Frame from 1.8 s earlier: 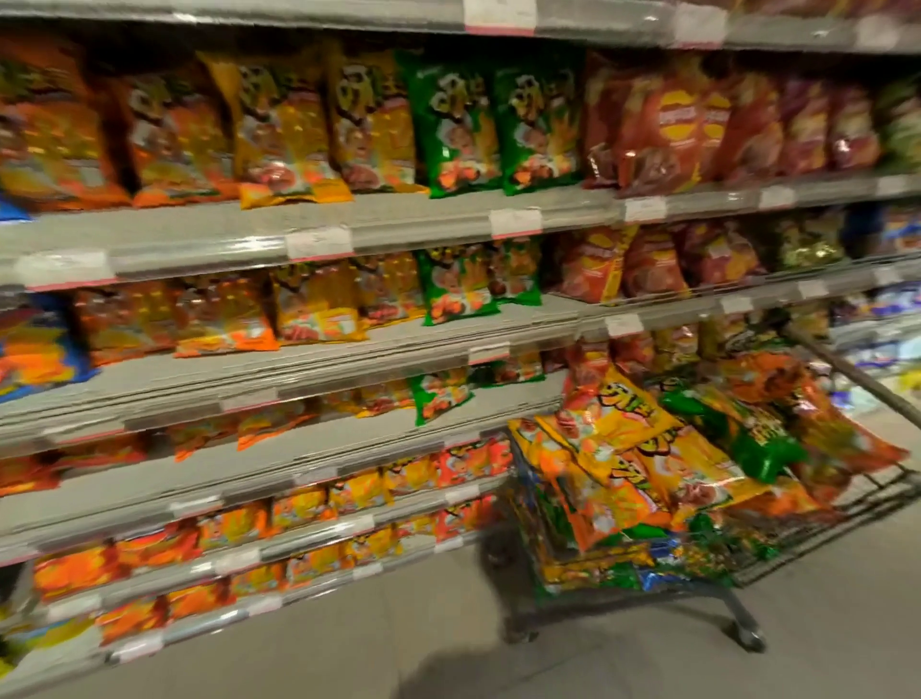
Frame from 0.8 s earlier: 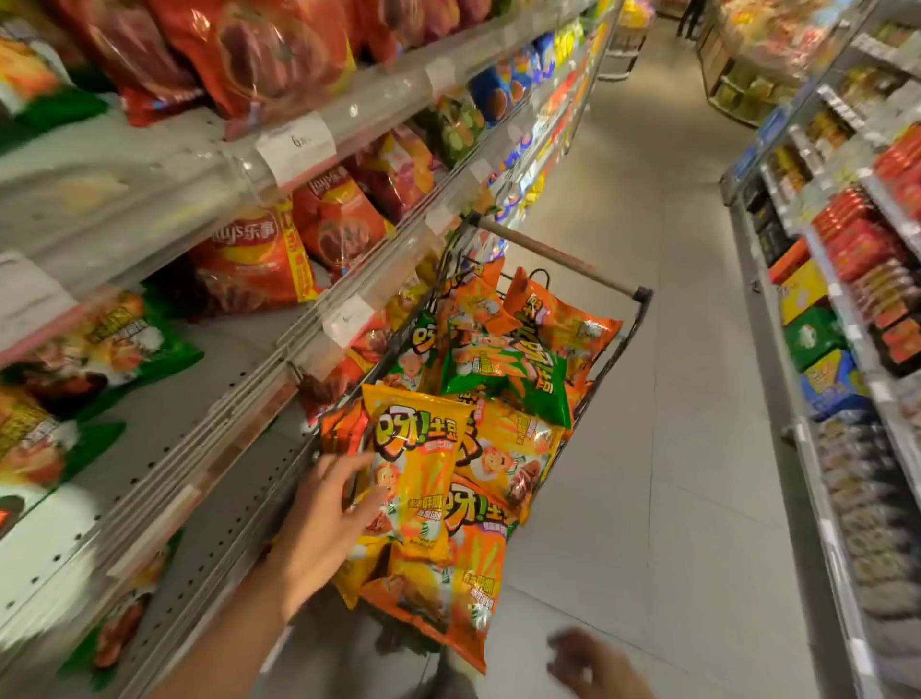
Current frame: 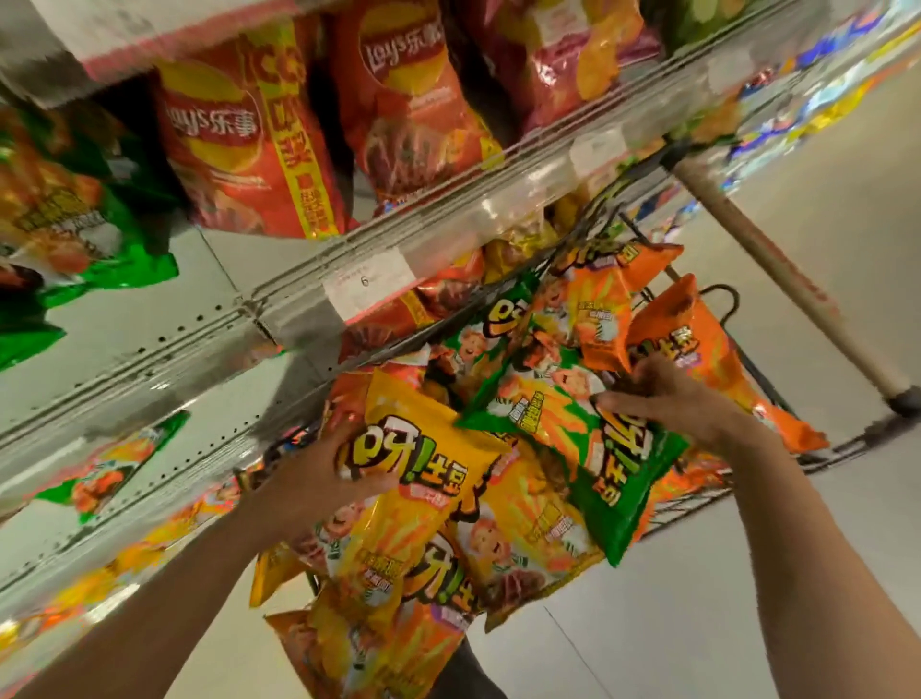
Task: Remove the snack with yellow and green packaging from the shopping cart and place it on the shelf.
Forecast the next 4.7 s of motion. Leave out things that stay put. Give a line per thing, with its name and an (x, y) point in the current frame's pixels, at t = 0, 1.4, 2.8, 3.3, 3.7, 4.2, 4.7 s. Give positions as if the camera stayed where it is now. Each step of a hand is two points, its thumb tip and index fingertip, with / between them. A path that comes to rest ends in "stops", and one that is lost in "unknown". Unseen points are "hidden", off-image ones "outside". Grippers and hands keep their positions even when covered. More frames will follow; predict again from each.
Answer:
yellow potato snack bag: (399, 490) outside outside outside outside outside (100, 697)
green potato snack bag: (578, 432) outside (136, 474) (102, 589) (84, 632) (232, 637) (327, 614)
left hand: (401, 476)/(385, 411) outside outside outside outside (19, 685)/(22, 640) (134, 634)/(105, 602)
right hand: (601, 402)/(625, 387) outside (173, 433)/(145, 450) (108, 599)/(154, 514) (100, 637)/(136, 545) (272, 608)/(250, 487) (317, 541)/(296, 498)

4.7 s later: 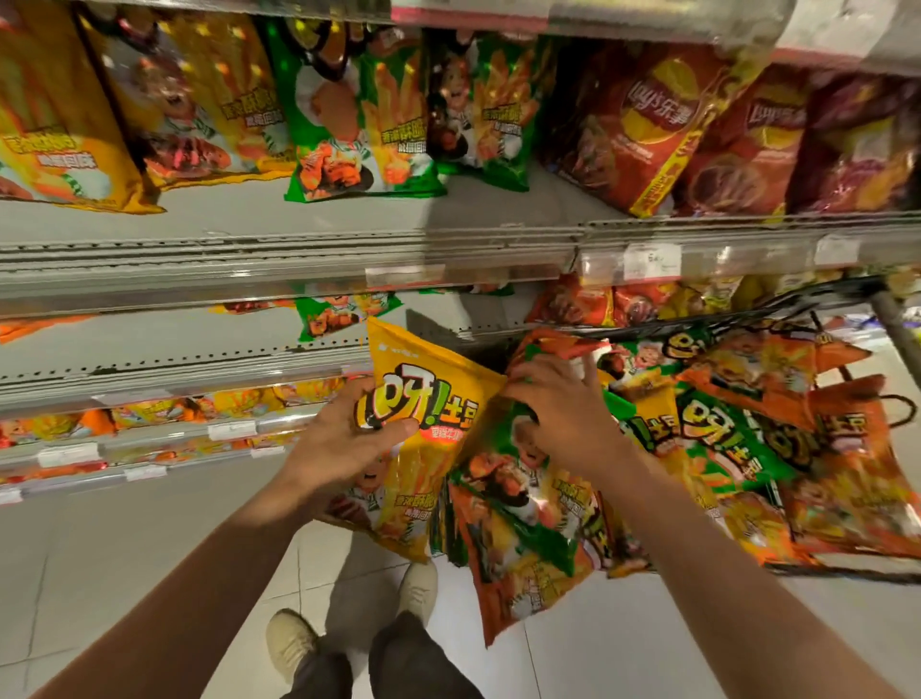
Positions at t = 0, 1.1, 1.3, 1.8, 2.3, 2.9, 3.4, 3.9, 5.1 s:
yellow potato snack bag: (406, 440) (310, 437) (310, 437) (331, 420) (337, 400) (349, 376) (337, 372) (280, 367) (264, 311)
green potato snack bag: (530, 483) (421, 356) (430, 332) (428, 310) (473, 310) (483, 306) stops
green potato snack bag: (345, 311) (345, 311) (345, 311) (345, 311) (345, 311) (345, 311) (345, 311) (345, 311) (368, 295)
left hand: (416, 416)/(398, 385) (314, 407)/(299, 391) (312, 407)/(293, 394) (331, 399)/(305, 377) (339, 384)/(320, 366) (352, 364)/(334, 346) (331, 361)/(316, 341) (270, 361)/(262, 347) (250, 297)/(248, 296)
right hand: (531, 428)/(521, 390) (445, 323)/(449, 331) (451, 300)/(454, 299) (460, 282)/(470, 270) (492, 291)/(510, 282) (502, 288)/(525, 277) (501, 356)/(520, 350) (409, 363)/(412, 350) (351, 299)/(413, 270)

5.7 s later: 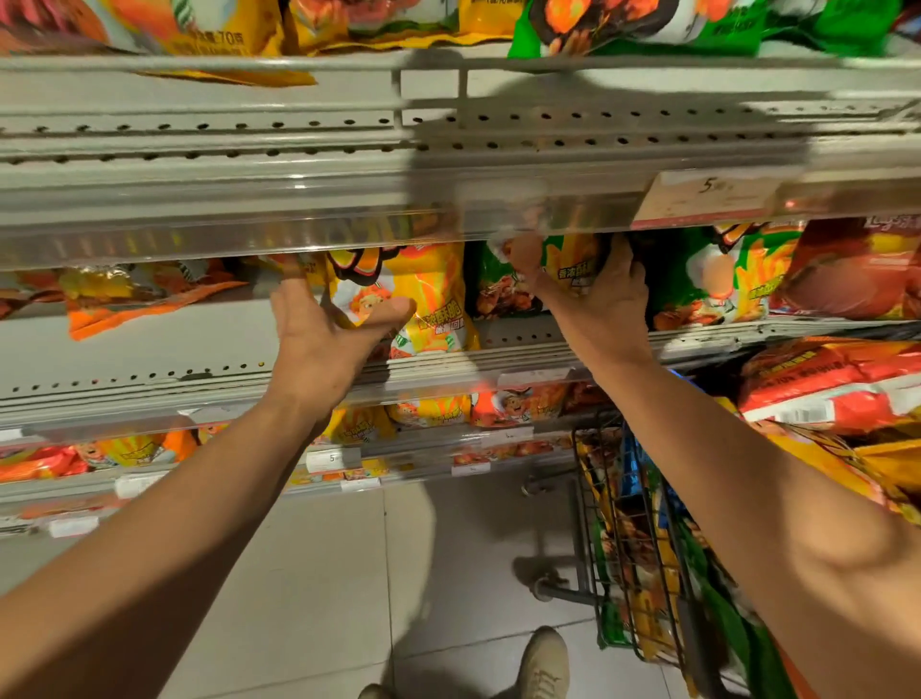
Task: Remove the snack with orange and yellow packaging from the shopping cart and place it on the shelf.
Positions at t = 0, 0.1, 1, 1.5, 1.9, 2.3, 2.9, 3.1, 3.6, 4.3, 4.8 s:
orange potato snack bag: (909, 667) (909, 667) (909, 667) outside outside outside outside outside (291, 608) (130, 472) (32, 541)
yellow potato snack bag: outside outside outside outside outside outside outside (667, 662) (497, 405) (305, 310) (223, 273)
left hand: (405, 303)/(351, 264) (411, 336)/(328, 277) outside/(913, 532) outside outside/(907, 679) (810, 657)/(807, 636) outside outside (170, 646)/(213, 596) (13, 519)/(50, 476) outside
right hand: (530, 270)/(612, 234) (543, 301)/(617, 255) outside outside outside outside outside (706, 670)/(695, 541) (521, 433)/(523, 393) (294, 288)/(304, 262) (204, 242)/(228, 230)

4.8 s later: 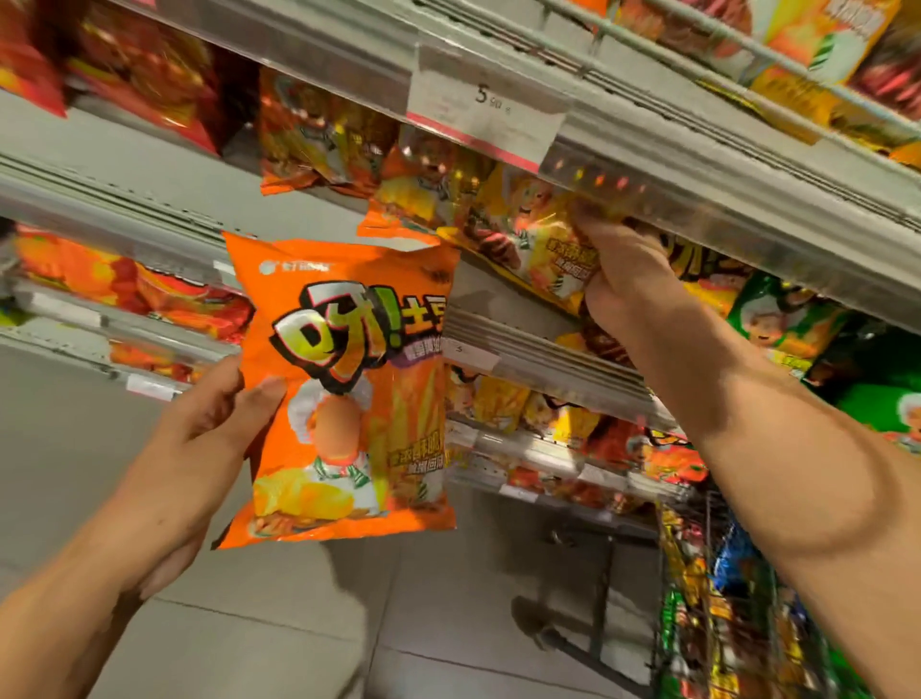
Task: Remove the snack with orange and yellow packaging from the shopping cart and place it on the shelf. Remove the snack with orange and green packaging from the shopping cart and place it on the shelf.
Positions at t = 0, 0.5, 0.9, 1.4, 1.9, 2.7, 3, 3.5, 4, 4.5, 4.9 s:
orange potato snack bag: (350, 392) (346, 365) (320, 363) (356, 234) (399, 223) (417, 222) (416, 236) stops
yellow potato snack bag: (535, 238) (550, 260) (546, 254) (549, 275) stops
left hand: (274, 382)/(304, 360) (273, 351)/(306, 329) (237, 337)/(277, 318) (281, 192)/(313, 187) (362, 145)/(379, 179) (422, 225)/(360, 167) (490, 331)/(466, 256) outside outside outside outside
right hand: (558, 209)/(567, 207) (553, 263)/(551, 262) (543, 300)/(569, 275) (428, 307)/(434, 277) (422, 307)/(448, 238) (431, 309)/(461, 242) (541, 371)/(569, 309) outside outside outside outside

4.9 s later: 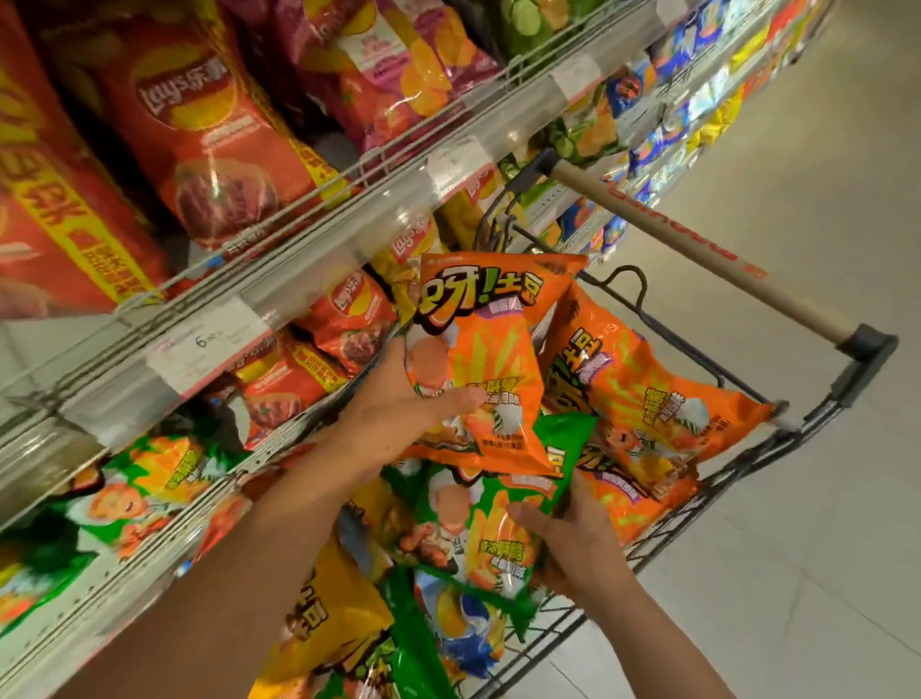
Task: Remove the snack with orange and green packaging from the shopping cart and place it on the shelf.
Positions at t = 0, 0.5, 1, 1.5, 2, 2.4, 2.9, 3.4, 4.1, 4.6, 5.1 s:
green potato snack bag: (144, 483) (144, 483) (144, 483) (144, 483) (144, 483) (144, 483) (144, 483) (144, 483) (147, 502) (112, 521) (115, 502)
orange potato snack bag: (482, 360) (214, 568) hidden hidden outside outside outside outside outside outside outside
green potato snack bag: (482, 519) (509, 509) outside outside outside outside (14, 614) outside (18, 597) stops
left hand: (479, 397)/(432, 339) (201, 676)/(105, 481) unknown
right hand: (510, 512)/(529, 475) (536, 546)/(558, 492) outside outside outside outside (32, 632)/(68, 575) outside/(53, 564) (105, 513)/(180, 430) (80, 536)/(151, 458) outside

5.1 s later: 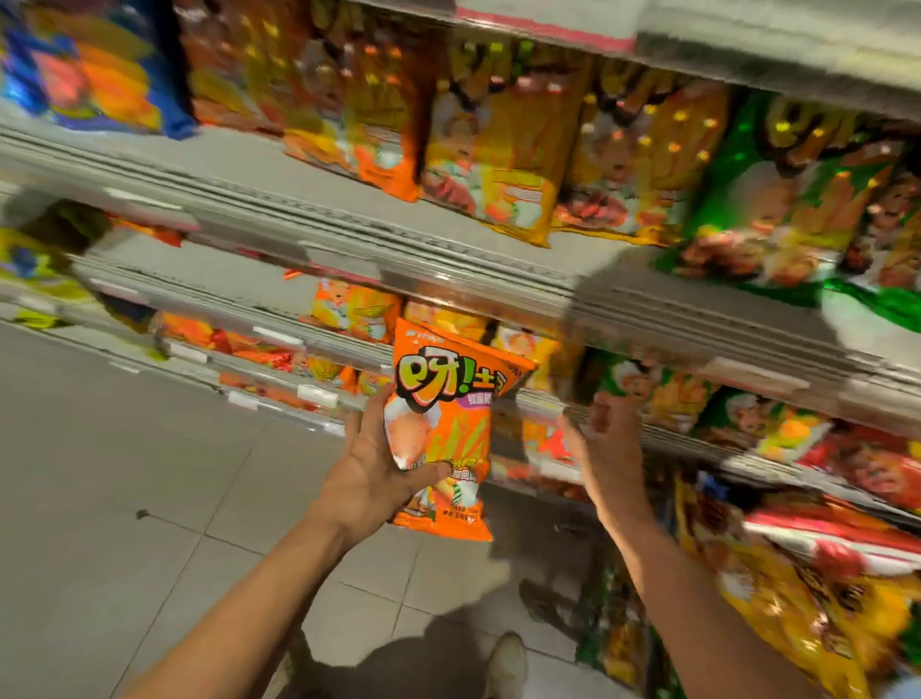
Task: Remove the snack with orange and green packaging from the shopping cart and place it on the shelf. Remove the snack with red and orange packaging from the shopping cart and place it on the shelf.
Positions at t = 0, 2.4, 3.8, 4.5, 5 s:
orange potato snack bag: (446, 429) (284, 271) hidden hidden hidden
left hand: (445, 466)/(399, 381) (294, 296)/(276, 240) outside outside outside
right hand: (561, 416)/(590, 398) (324, 340)/(335, 284) outside outside outside

